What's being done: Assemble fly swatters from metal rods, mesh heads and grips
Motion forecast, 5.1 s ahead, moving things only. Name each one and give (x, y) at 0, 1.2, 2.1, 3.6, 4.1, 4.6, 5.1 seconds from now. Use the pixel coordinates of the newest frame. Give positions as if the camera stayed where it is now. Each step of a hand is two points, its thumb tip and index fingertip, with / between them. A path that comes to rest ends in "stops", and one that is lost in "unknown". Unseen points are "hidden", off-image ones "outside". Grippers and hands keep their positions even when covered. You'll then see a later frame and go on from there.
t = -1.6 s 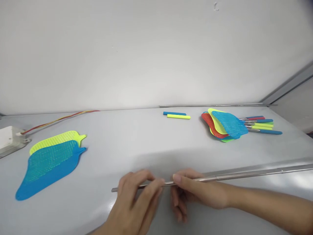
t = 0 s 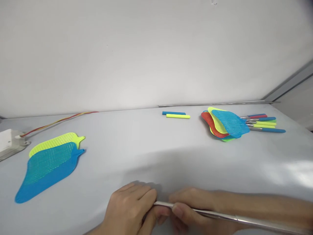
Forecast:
silver telescopic metal rod: (223, 216) (224, 203) (225, 202) (224, 203) (224, 199) (222, 197) (220, 194)
left hand: (161, 201)/(153, 217) (166, 196)/(150, 205) (163, 195)/(155, 206) (152, 201)/(160, 209) (155, 196)/(160, 207) (159, 194)/(158, 206) (160, 192)/(159, 206)
right hand: (175, 210)/outside (173, 193)/(186, 227) (172, 193)/(173, 226) (171, 198)/(164, 218) (169, 194)/(164, 216) (170, 195)/(166, 217) (171, 190)/(168, 215)

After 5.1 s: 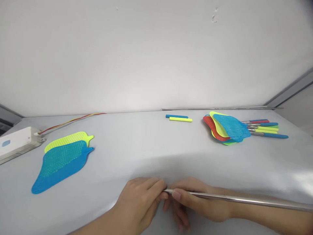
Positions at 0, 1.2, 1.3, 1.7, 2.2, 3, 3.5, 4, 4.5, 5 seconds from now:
silver telescopic metal rod: (223, 197) (222, 197) (221, 198) (222, 201) (220, 204) (219, 197) (220, 196) (219, 188) (221, 197) (221, 196)
left hand: (163, 192)/(162, 206) (164, 194)/(161, 207) (166, 198)/(162, 208) (167, 195)/(154, 207) (170, 199)/(150, 204) (158, 195)/(167, 197) (164, 193)/(169, 195) (158, 179)/(155, 187) (168, 190)/(151, 193) (165, 192)/(152, 200)
right hand: (174, 190)/(170, 215) (172, 192)/(172, 216) (172, 193)/(180, 220) (182, 189)/(198, 214) (174, 193)/(190, 215) (172, 195)/(187, 212) (173, 190)/(187, 211) (178, 174)/(186, 203) (175, 183)/(184, 210) (174, 188)/(184, 214)

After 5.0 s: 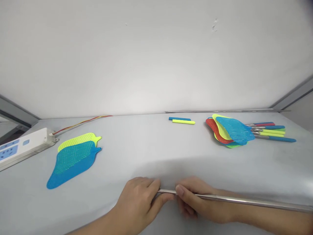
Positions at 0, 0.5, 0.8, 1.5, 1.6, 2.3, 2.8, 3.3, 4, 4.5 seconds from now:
silver telescopic metal rod: (223, 198) (223, 202) (222, 198) (223, 188) (224, 188) (224, 187) (224, 193) (224, 193) (222, 195) (223, 184)
left hand: (168, 193)/(155, 200) (165, 194)/(161, 197) (167, 193)/(160, 198) (167, 187)/(156, 195) (166, 184)/(155, 193) (166, 181)/(151, 189) (163, 179)/(152, 190) (161, 178)/(153, 189) (163, 182)/(158, 186) (160, 177)/(159, 182)
right hand: (176, 189)/(186, 214) (174, 197)/(186, 212) (174, 193)/(185, 209) (175, 179)/(183, 202) (176, 178)/(182, 201) (180, 170)/(184, 199) (176, 175)/(182, 201) (175, 175)/(182, 201) (174, 180)/(181, 203) (181, 171)/(185, 197)

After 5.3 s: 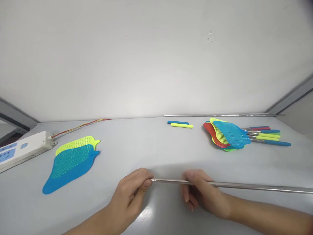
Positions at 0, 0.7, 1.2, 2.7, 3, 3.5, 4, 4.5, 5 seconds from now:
silver telescopic metal rod: (223, 185) (221, 191) (222, 182) (223, 188) (224, 188) (225, 190) (223, 181) (225, 168) (228, 170)
left hand: (148, 179)/(154, 186) (152, 178)/(155, 187) (147, 177)/(151, 188) (150, 169)/(141, 187) (150, 168)/(144, 185) (152, 169)/(149, 181) (145, 160)/(143, 174) (150, 166)/(147, 180) (149, 175)/(141, 191)
right hand: (187, 171)/(188, 202) (183, 173)/(186, 205) (189, 171)/(193, 200) (182, 170)/(182, 198) (183, 170)/(182, 199) (180, 172)/(184, 199) (189, 166)/(191, 190) (199, 154)/(201, 181) (202, 155)/(190, 173)

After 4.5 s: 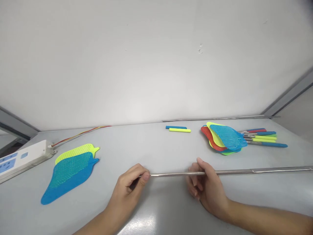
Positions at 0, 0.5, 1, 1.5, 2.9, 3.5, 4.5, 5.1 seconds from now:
silver telescopic metal rod: (223, 172) (226, 174) (225, 173) (226, 176) (224, 181) (224, 183) stops
left hand: (149, 173)/(147, 186) (149, 182)/(141, 198) (148, 179)/(140, 197) stops
right hand: (197, 159)/(200, 186) (200, 160)/(189, 178) (196, 161)/(184, 178) (195, 162)/(182, 180) (193, 165)/(177, 183) (192, 166)/(177, 184) stops

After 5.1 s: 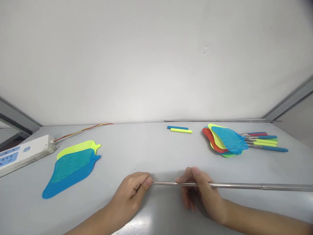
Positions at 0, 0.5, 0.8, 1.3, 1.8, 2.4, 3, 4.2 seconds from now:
left hand: (151, 177)/(142, 194) (152, 178)/(142, 194) (152, 177)/(143, 194) (154, 180)/(143, 197) (154, 180)/(144, 197) (155, 178)/(146, 195) (155, 178)/(144, 194) (155, 184)/(146, 200)
right hand: (193, 167)/(177, 184) (192, 168)/(178, 186) (191, 169)/(180, 188) (189, 169)/(183, 190) (189, 170)/(187, 190) (188, 167)/(180, 185) (186, 169)/(185, 190) (180, 175)/(187, 191)

